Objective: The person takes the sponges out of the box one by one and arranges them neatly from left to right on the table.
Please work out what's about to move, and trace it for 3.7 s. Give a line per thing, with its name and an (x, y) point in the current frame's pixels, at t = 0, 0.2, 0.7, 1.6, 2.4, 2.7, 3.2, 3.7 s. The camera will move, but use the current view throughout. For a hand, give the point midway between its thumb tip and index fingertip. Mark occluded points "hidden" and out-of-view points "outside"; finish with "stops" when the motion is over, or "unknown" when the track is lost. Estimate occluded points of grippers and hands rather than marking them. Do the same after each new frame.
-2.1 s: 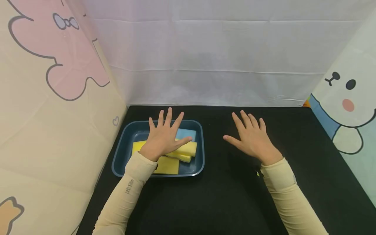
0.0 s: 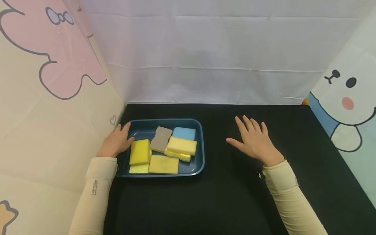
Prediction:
left hand: (130, 130) (125, 133) (119, 136) stops

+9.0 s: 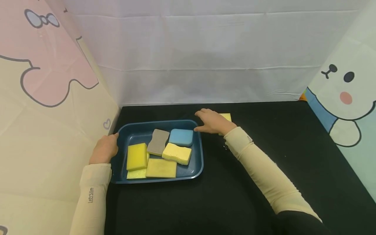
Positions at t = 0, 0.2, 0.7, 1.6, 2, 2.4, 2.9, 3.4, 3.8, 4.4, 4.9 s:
blue sponge: (181, 137) (181, 137) (181, 137) (178, 137) (179, 135) (179, 129) (196, 125) (221, 124) (237, 125) (243, 120) (250, 118)
right hand: (194, 122) (189, 123) (180, 129) (179, 137) (180, 135) (181, 129) (196, 124) (222, 122) (238, 123) (245, 119) (252, 118)

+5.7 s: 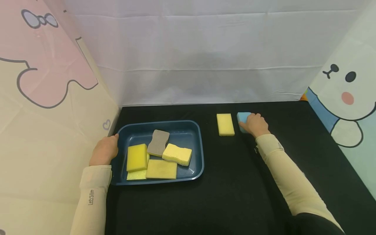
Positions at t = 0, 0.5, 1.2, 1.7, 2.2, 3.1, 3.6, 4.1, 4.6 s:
right hand: (246, 121) (246, 121) (240, 118) (232, 119) (214, 124) (180, 142) (177, 152) stops

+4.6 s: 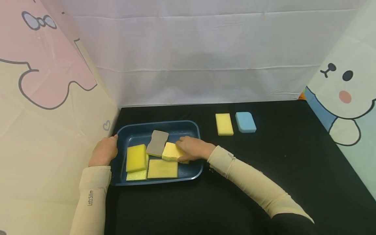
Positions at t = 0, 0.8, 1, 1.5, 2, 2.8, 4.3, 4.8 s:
thick yellow wavy sponge: (175, 152) (189, 138) (200, 134) (228, 128) (249, 126) (260, 121) (265, 120) (265, 120)
right hand: (177, 154) (191, 138) (201, 133) (230, 127) (252, 126) (262, 122) (267, 120) (266, 118)

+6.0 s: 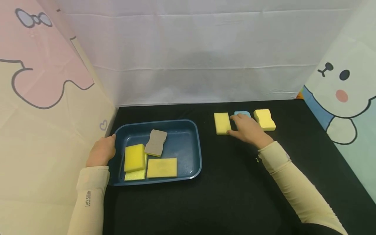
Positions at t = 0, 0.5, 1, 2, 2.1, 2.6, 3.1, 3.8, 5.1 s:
dull yellow flat sponge: (162, 168) (162, 168) (162, 168) (161, 168) (161, 168) (162, 167) (163, 167) (172, 156) (244, 137)
right hand: (229, 125) (201, 135) (177, 148) (160, 168) (160, 168) (161, 168) (162, 169) (173, 156) (245, 136)

